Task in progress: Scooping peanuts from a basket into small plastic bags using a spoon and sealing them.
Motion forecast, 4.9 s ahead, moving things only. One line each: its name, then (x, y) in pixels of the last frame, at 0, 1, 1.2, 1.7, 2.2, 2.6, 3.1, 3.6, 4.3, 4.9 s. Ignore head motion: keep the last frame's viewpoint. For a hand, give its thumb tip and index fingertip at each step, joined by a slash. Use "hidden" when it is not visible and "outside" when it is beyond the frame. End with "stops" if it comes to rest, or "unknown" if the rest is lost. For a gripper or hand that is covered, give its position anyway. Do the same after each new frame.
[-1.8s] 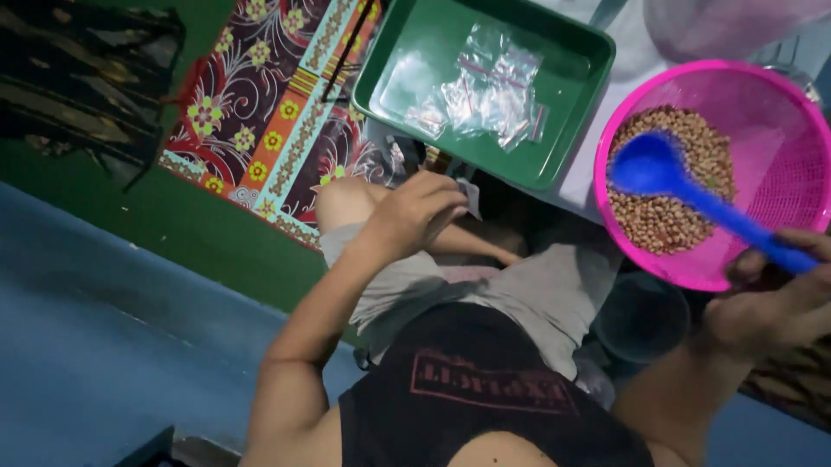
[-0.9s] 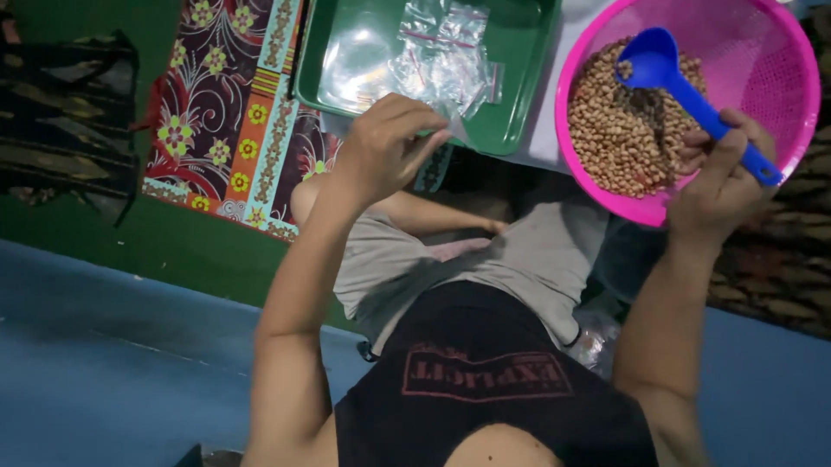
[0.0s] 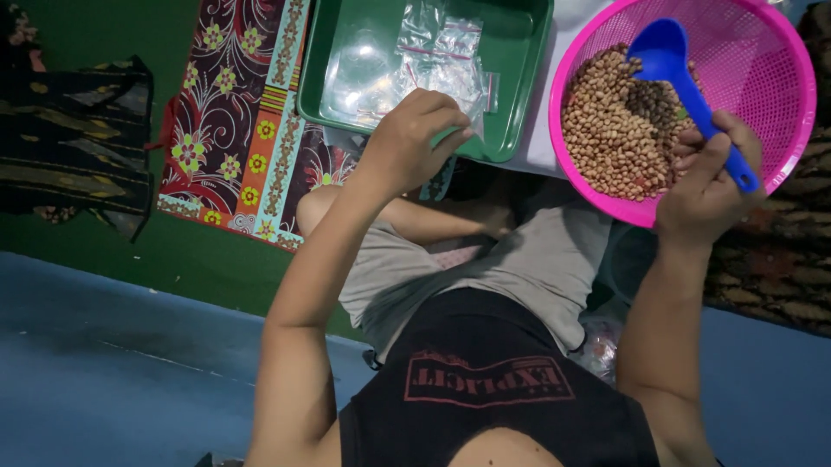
blue plastic spoon: (692, 101) (560, 112) (519, 127) (605, 216) (527, 247) (520, 228) (505, 231) (512, 230) (505, 228) (700, 224)
small clear zip bag: (467, 119) (467, 95) (465, 99) (462, 119) (477, 215) (471, 223) (468, 224) (467, 228) (463, 229) hidden
left hand: (466, 134)/(463, 127) (464, 117)/(450, 89) (464, 111)/(447, 81) (462, 135)/(457, 126) (476, 221)/(472, 209) (460, 228)/(468, 215) (465, 229)/(464, 222) (458, 229)/(459, 227) (458, 231)/(459, 227) (372, 213)/(359, 196)
right hand: (724, 135)/(716, 114) (598, 165)/(592, 139) (536, 185)/(536, 166) (656, 280)/(628, 230) (485, 223)/(485, 214) (479, 229)/(479, 222) (473, 228)/(474, 225) (480, 230)/(476, 231) (472, 236)/(472, 231) outside

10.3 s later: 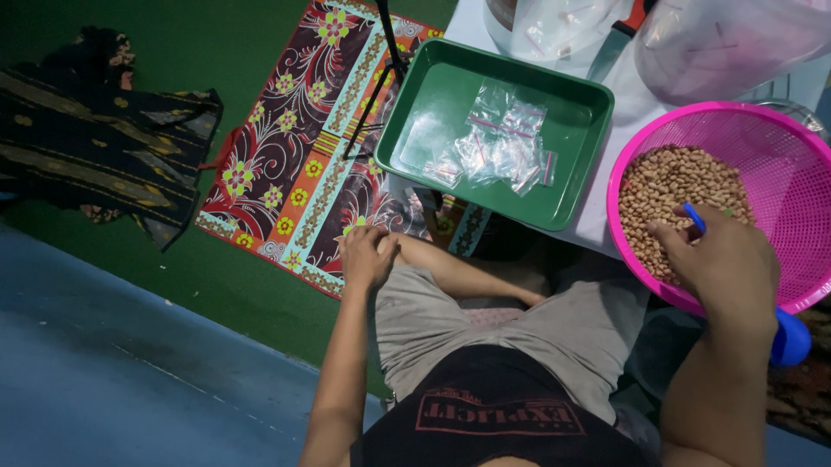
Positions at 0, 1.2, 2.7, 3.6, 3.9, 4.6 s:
blue plastic spoon: (750, 285) (749, 293) (582, 342) (616, 326) (624, 318) (558, 302)
small clear zip bag: hidden hidden hidden (471, 147) (455, 151) (507, 277)
left hand: (396, 239)/(385, 235) (397, 238)/(385, 233) (476, 174)/(478, 157) (458, 142)/(461, 141) (448, 135)/(449, 134) (497, 273)/(508, 265)
right hand: (659, 224)/(698, 236) (653, 235)/(688, 232) (505, 334)/(509, 319) (544, 305)/(540, 288) (549, 294)/(549, 282) (517, 272)/(521, 264)

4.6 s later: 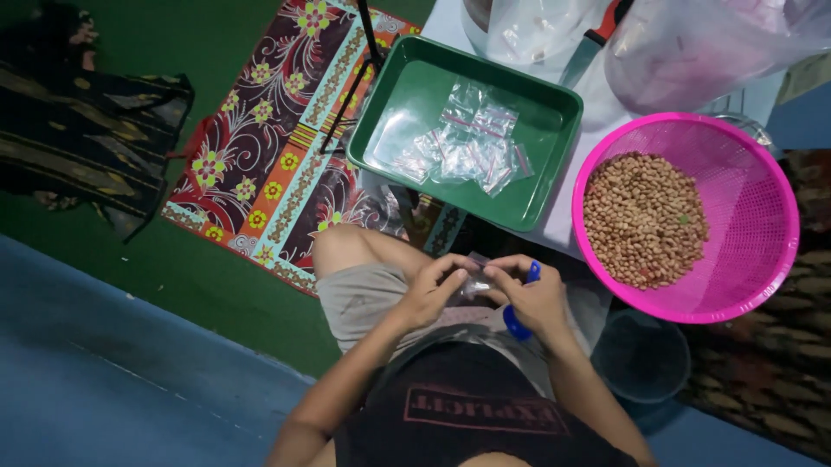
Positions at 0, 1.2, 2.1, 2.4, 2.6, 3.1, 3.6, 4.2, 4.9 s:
blue plastic spoon: (523, 304) (542, 300) (513, 282) (510, 283) (506, 284) (523, 308) (534, 308) (529, 307) (518, 303)
left hand: (465, 274)/(477, 266) (469, 285)/(473, 283) (466, 292)/(464, 285) (468, 293)/(464, 286) (467, 293)/(463, 286) (469, 296)/(466, 288) (467, 283)/(465, 279) (471, 289)/(469, 283) (473, 290)/(466, 290)
right hand: (485, 274)/(489, 265) (483, 287)/(494, 277) (474, 294)/(485, 282) (472, 297)/(481, 285) (472, 296)/(482, 287) (474, 294)/(476, 288) (484, 293)/(491, 293) (486, 290)/(494, 288) (483, 294)/(484, 287)

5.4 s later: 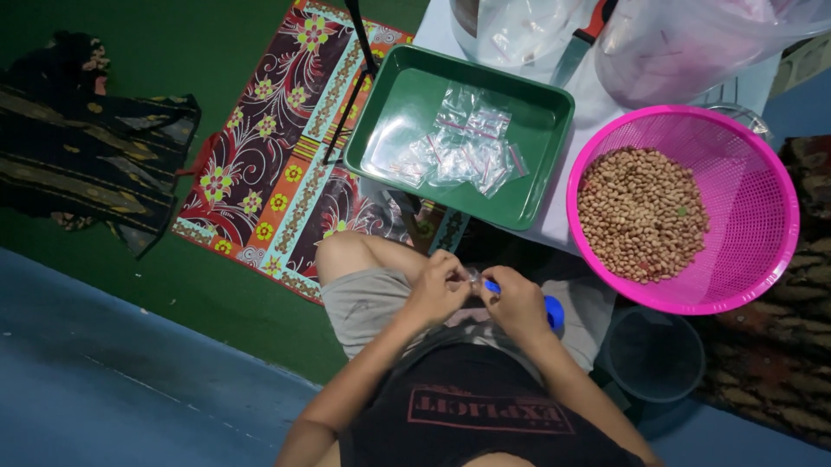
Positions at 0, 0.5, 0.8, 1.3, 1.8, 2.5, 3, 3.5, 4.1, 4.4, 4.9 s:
blue plastic spoon: (526, 301) (529, 304) (532, 304) (508, 284) (650, 274) (643, 210) (651, 214) (654, 216) (660, 212) (659, 200) (544, 197)
small clear zip bag: (473, 279) (479, 275) (482, 277) (485, 287) (458, 261) (456, 239) (482, 212) (484, 211) (496, 186) (498, 179) (496, 172)
left hand: (466, 286)/(461, 282) (470, 291)/(472, 286) (469, 297)/(478, 292) (471, 303)/(481, 297) (451, 272)/(452, 261) (442, 254)/(446, 242) (472, 223)/(477, 214) (476, 220)/(482, 212) (490, 189)/(492, 183) (493, 180)/(497, 174) (490, 178)/(484, 153)
right hand: (485, 283)/(483, 278) (492, 285)/(497, 287) (492, 291)/(497, 289) (492, 294)/(496, 293) (702, 279)/(681, 266) (659, 233)/(660, 221) (676, 245)/(675, 230) (666, 240)/(669, 229) (691, 238)/(685, 225) (699, 230)/(690, 216) (557, 239)/(558, 225)

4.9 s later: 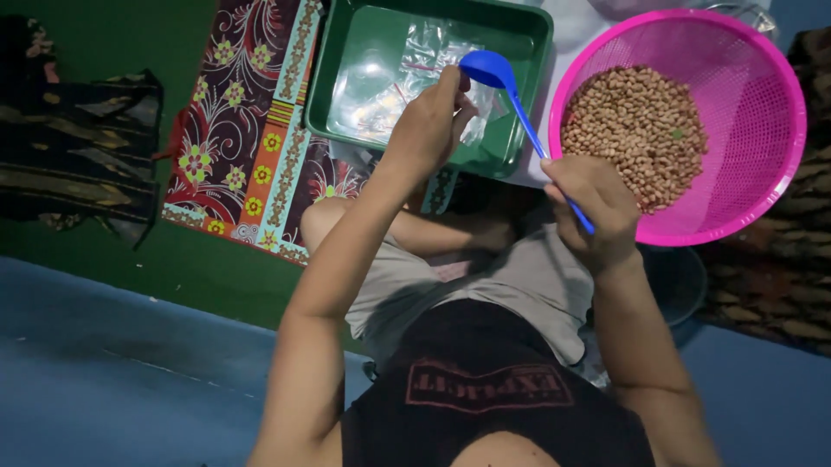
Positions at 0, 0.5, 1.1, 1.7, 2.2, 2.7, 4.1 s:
blue plastic spoon: (530, 132) (595, 258) (529, 258) (505, 249) (551, 249) hidden (585, 273)
small clear zip bag: (478, 106) (470, 155) (470, 235) (463, 245) hidden hidden hidden
left hand: (472, 114)/(462, 85) (478, 165)/(469, 161) (461, 240)/(464, 227) (459, 250)/(457, 244) (415, 235)/(407, 211) (387, 245)/(374, 215) (388, 120)/(385, 122)
right hand: (547, 181)/(547, 164) (594, 229)/(585, 222) (487, 238)/(488, 236) (468, 248)/(469, 247) (598, 160)/(602, 186) outside (534, 233)/(540, 264)

